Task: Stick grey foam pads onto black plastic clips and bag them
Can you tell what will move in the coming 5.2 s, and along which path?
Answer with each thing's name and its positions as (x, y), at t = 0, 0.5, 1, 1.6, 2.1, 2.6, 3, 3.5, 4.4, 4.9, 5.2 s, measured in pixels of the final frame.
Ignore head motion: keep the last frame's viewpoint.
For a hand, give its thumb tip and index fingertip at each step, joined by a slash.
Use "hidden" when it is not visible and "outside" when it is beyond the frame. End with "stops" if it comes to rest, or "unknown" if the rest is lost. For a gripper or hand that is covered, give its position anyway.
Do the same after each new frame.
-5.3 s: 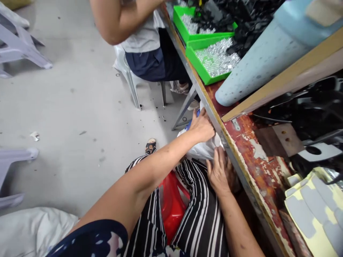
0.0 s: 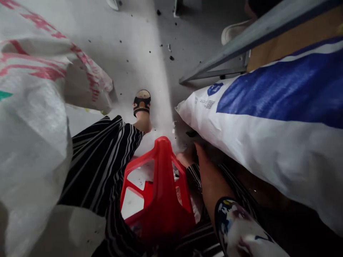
white woven sack with red print: hidden (26, 119) outside hidden hidden hidden hidden hidden hidden hidden hidden
black plastic clip: (191, 133) (185, 150) (166, 199) hidden hidden hidden hidden hidden hidden hidden hidden

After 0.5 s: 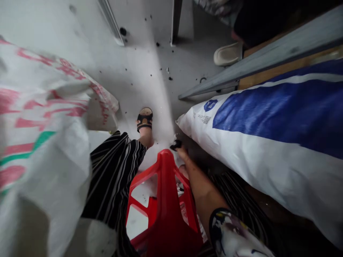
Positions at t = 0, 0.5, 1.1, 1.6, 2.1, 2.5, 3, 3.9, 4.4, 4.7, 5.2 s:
white woven sack with red print: (46, 143) (22, 210) hidden hidden hidden hidden hidden hidden hidden hidden hidden
black plastic clip: (186, 163) (168, 216) hidden hidden hidden hidden hidden hidden hidden hidden hidden

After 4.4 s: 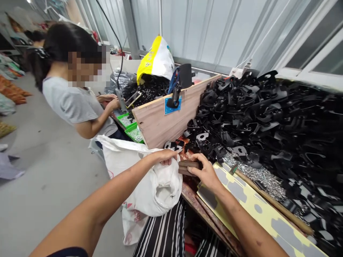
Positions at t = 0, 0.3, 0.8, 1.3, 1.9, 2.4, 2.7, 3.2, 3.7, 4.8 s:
white woven sack with red print: (144, 182) (141, 185) (136, 177) (132, 176) (146, 160) stops
brown metal block: (189, 168) (171, 166) (172, 160) stops
yellow sheet of grey pads: (260, 218) (260, 218) (260, 218) (260, 218) (281, 249) (276, 251) (277, 253) (272, 242) stops
left hand: (180, 151)/(177, 161) (185, 144)/(176, 158) (161, 206)/(162, 203) (159, 218)/(160, 200) (226, 191)/(226, 178) (229, 177)/(227, 168) (223, 160)/(233, 155) (211, 158)/(214, 153) (211, 159)/(216, 153) (284, 158)/(283, 147)
right hand: (190, 169)/(189, 161) (172, 170)/(170, 164) (178, 171)/(174, 163) (222, 155)/(218, 152) (250, 234)/(247, 210) outside/(257, 235) (271, 236)/(263, 234) (216, 135)/(214, 125) (239, 141)/(238, 133) (311, 215)/(292, 195)

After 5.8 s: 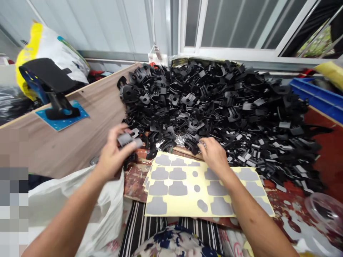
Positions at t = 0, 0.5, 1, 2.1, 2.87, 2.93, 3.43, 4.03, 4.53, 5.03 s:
black plastic clip: (202, 145) (181, 152) (179, 167) (180, 176) (180, 177) (179, 177) (159, 169) hidden hidden hidden
grey foam pad: hidden (177, 191) (177, 191) (182, 185) (180, 184) (180, 186) (160, 176) hidden hidden hidden
left hand: (137, 145)/(126, 127) (180, 163)/(177, 153) (182, 169)/(180, 156) (174, 163)/(182, 165) (179, 170)/(181, 166) (183, 177)/(181, 166) (170, 175)/(162, 162) (181, 177)/(179, 166) (187, 192)/(189, 194) (187, 177)/(187, 180)
right hand: (196, 149)/(195, 145) (188, 164)/(183, 159) (190, 199)/(183, 196) (191, 179)/(195, 181) (189, 180)/(193, 181) (189, 180)/(192, 182) (200, 179)/(207, 167) (220, 166)/(204, 167) (185, 154)/(184, 154) (174, 140)/(168, 136)

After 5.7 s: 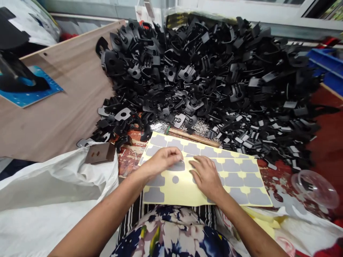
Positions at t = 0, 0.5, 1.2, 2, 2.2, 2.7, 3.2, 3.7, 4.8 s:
black plastic clip: hidden hidden (238, 123) (167, 144) (168, 145) (176, 153) (175, 153) (169, 162) (148, 158)
grey foam pad: hidden hidden (186, 152) (181, 158) (186, 162) (178, 162) (176, 164) (171, 170) (158, 165)
left hand: (185, 157)/(182, 160) (182, 166)/(182, 163) (185, 162)/(184, 159) (171, 143)/(165, 134) (172, 144)/(166, 134) (170, 142)/(178, 142) (181, 158)/(175, 143) (172, 170)/(172, 153) (153, 157)/(146, 150)
right hand: (193, 171)/(189, 164) (191, 174)/(188, 177) (245, 123)/(241, 121) (193, 161)/(188, 163) (201, 161)/(200, 155) (187, 156)/(188, 153) (185, 158)/(184, 155) (178, 162)/(177, 146) (163, 167)/(162, 173)

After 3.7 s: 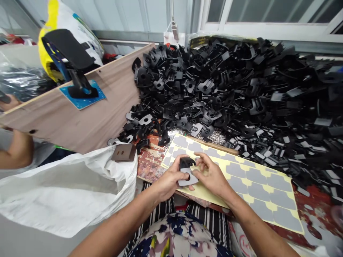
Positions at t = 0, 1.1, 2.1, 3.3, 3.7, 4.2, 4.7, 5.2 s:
black plastic clip: (187, 168) (167, 163) (176, 168) (171, 168) (176, 171) (145, 119) (144, 99) (144, 99)
grey foam pad: (188, 178) (175, 170) (178, 179) (178, 174) (179, 176) (149, 120) (145, 99) (145, 99)
black plastic clip: hidden hidden hidden hidden hidden (163, 138) (166, 148) (192, 157)
left hand: (191, 177)/(189, 160) (172, 162)/(166, 155) (184, 174)/(175, 159) (181, 166)/(170, 162) (189, 178)/(176, 162) (146, 125)/(137, 105) (170, 151)/(169, 140) (197, 161)/(196, 149)
right hand: (194, 170)/(194, 154) (181, 173)/(179, 179) (185, 181)/(176, 184) (188, 167)/(201, 150) (184, 170)/(181, 166) (172, 148)/(170, 147) (178, 159)/(169, 155) (184, 199)/(177, 199)

